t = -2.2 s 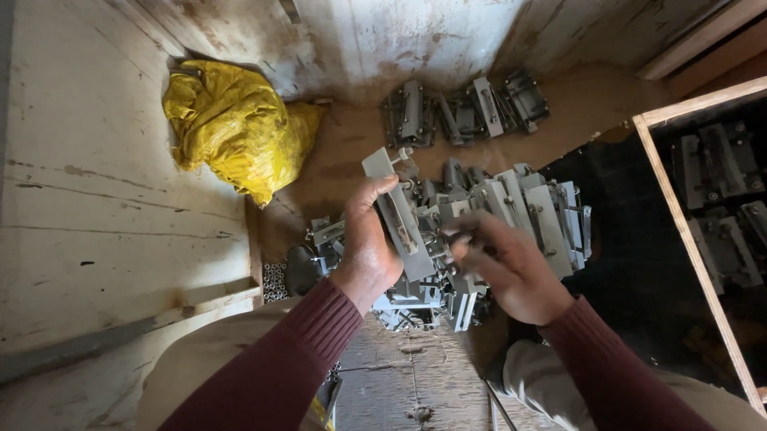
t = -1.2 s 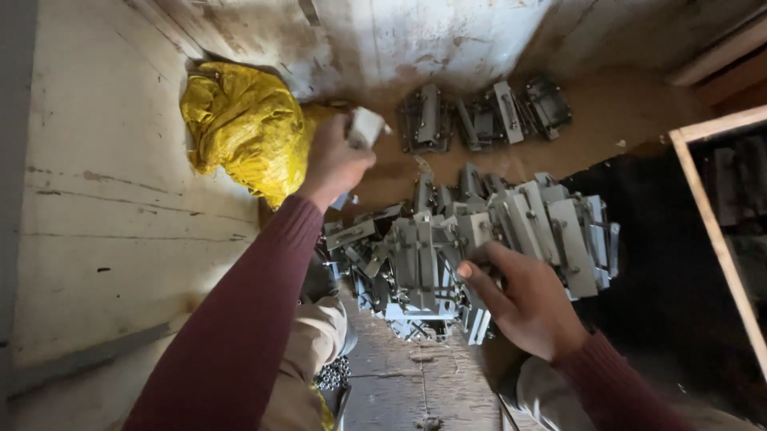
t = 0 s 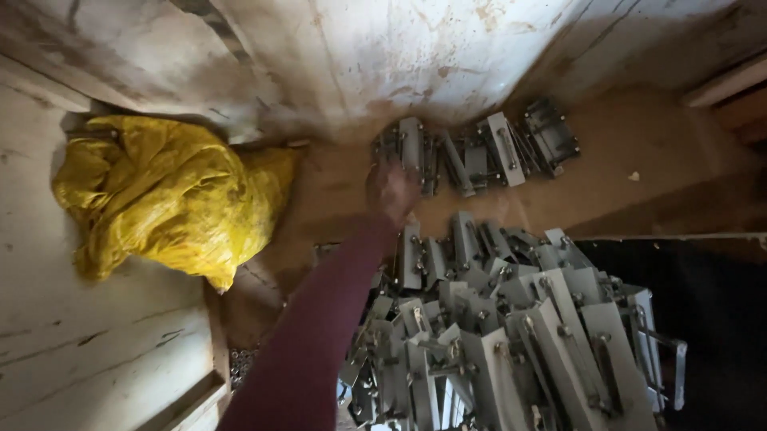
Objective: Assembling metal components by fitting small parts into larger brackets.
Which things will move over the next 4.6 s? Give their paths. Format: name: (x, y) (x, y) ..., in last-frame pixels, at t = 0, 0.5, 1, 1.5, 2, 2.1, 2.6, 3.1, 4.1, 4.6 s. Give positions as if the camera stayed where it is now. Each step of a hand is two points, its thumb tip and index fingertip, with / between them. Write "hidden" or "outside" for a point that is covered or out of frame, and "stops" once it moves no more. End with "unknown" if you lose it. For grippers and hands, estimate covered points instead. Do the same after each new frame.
grey metal bracket with bolts: (411, 147) (406, 153) (401, 172) outside outside outside outside outside outside outside
left hand: (415, 169)/(399, 166) (414, 164)/(399, 152) (393, 136)/(415, 153) (484, 387)/(507, 379) outside/(529, 404) (498, 402)/(495, 363) outside/(507, 419) (483, 397)/(481, 355) outside/(569, 383) (520, 417)/(467, 311)

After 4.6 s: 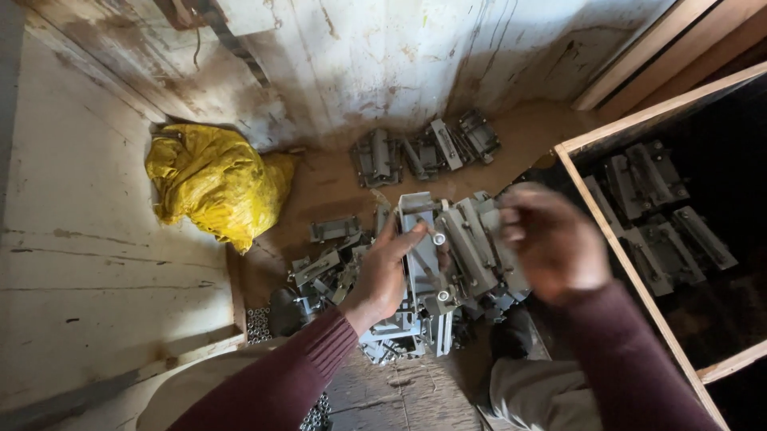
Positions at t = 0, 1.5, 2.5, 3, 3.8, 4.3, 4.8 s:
grey metal bracket with bolts: (423, 253) (429, 259) (429, 253) (412, 223) (419, 239) stops
left hand: (422, 227)/(406, 207) (424, 221)/(444, 217) (412, 193)/(452, 241) (421, 173)/(425, 175) (427, 197)/(445, 220) (424, 192)/(445, 219) (427, 203)/(444, 230)
right hand: (523, 199)/(522, 199) (428, 209)/(431, 201) (648, 346)/(653, 330) (428, 209)/(435, 173) (459, 205)/(450, 226) (439, 223)/(448, 213) (448, 214)/(446, 219)

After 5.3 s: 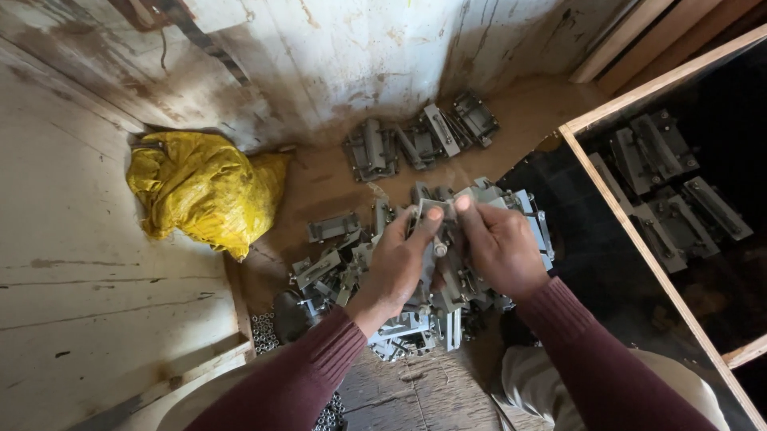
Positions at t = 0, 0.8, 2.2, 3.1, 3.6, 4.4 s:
grey metal bracket with bolts: (430, 245) (415, 224) (383, 217) (387, 218) (382, 220) (393, 226)
left hand: (440, 212)/(439, 215) (434, 212)/(416, 199) (409, 187)/(366, 190) (411, 188)/(376, 182) (368, 170)/(383, 183) (387, 184)/(399, 186)
right hand: (466, 205)/(461, 240) (441, 215)/(450, 210) (428, 236)/(434, 240) (438, 226)/(449, 267) (435, 238)/(442, 274) (436, 240)/(444, 276)

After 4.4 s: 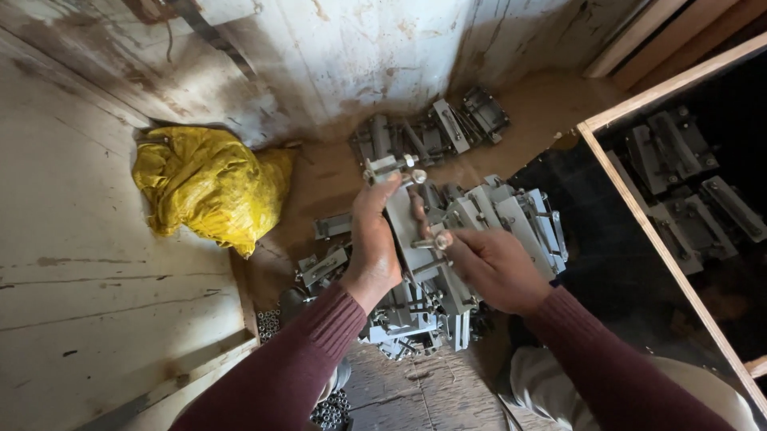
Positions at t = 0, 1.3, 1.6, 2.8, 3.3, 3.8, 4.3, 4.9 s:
grey metal bracket with bolts: (403, 223) (332, 233) (308, 245) hidden hidden hidden hidden (339, 275)
grey metal bracket with bolts: (380, 136) (380, 136) (380, 136) (380, 136) (382, 134) (383, 139) (373, 233) (403, 256)
left hand: (397, 179)/(409, 181) (347, 194)/(324, 192) (330, 238)/(304, 225) (389, 150)/(382, 154) (395, 136)/(382, 130) (401, 139)/(378, 131) (368, 228)/(368, 206) (383, 278)/(407, 222)
right hand: (446, 237)/(454, 274) (433, 241)/(441, 267) (432, 255)/(432, 268) unknown

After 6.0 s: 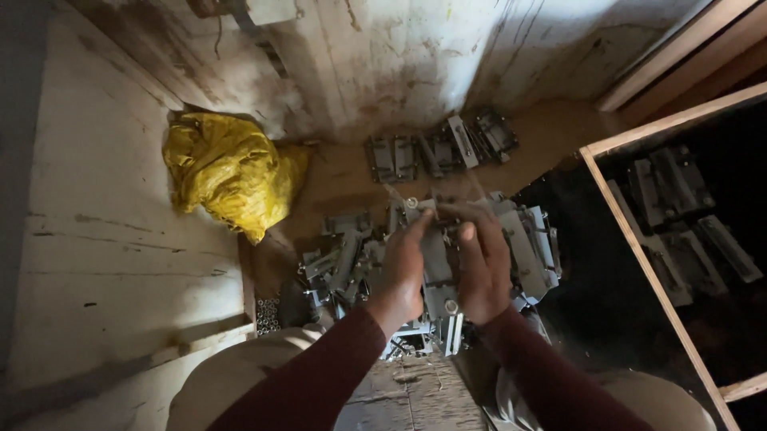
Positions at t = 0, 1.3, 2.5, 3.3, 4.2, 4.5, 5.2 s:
grey metal bracket with bolts: (434, 254) (418, 250) (422, 249) (396, 238) stops
left hand: (430, 195)/(425, 203) (440, 203)/(435, 203) (444, 215)/(448, 227) (387, 184)/(387, 198) (401, 181)/(379, 191) (401, 182)/(385, 191) (404, 184)/(400, 190)
right hand: (471, 215)/(441, 202) (446, 227)/(445, 231) (444, 226)/(437, 245) (431, 246)/(432, 253) (429, 250)/(435, 278) (430, 248)/(440, 277) (431, 252)/(431, 263)

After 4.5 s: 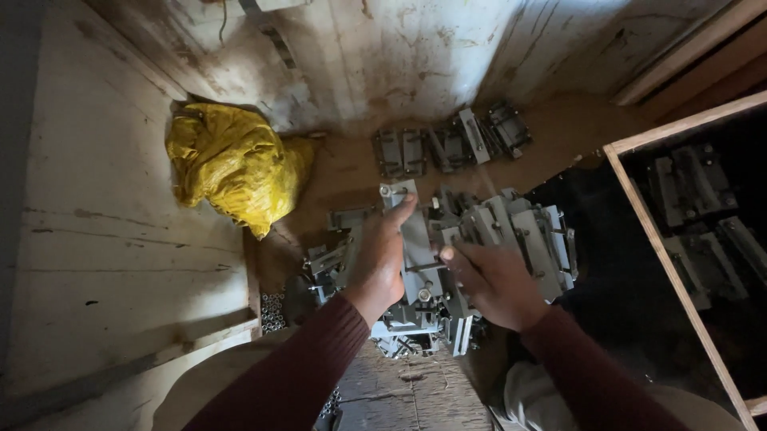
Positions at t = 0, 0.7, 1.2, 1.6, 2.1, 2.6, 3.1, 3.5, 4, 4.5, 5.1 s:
grey metal bracket with bolts: (413, 242) (414, 240) (419, 245) (422, 237) (434, 238) (438, 241) (441, 242) (439, 240) (442, 240) (406, 228) (379, 218)
left hand: (418, 182)/(398, 190) (421, 184)/(415, 189) (432, 189)/(417, 190) (442, 221)/(414, 202) (451, 243)/(433, 227) (459, 246)/(432, 227) (461, 250)/(436, 233) (460, 240)/(431, 226) (468, 246)/(436, 234) (424, 220)/(414, 218) (403, 208)/(375, 206)
right hand: (446, 251)/(454, 281) (446, 255)/(445, 266) (446, 257)/(452, 275) (457, 236)/(460, 236) (473, 222)/(464, 249) (451, 236)/(460, 237) (478, 218)/(463, 258) (458, 229)/(462, 243) (472, 222)/(458, 263) (442, 255)/(443, 270) (432, 269)/(434, 274)

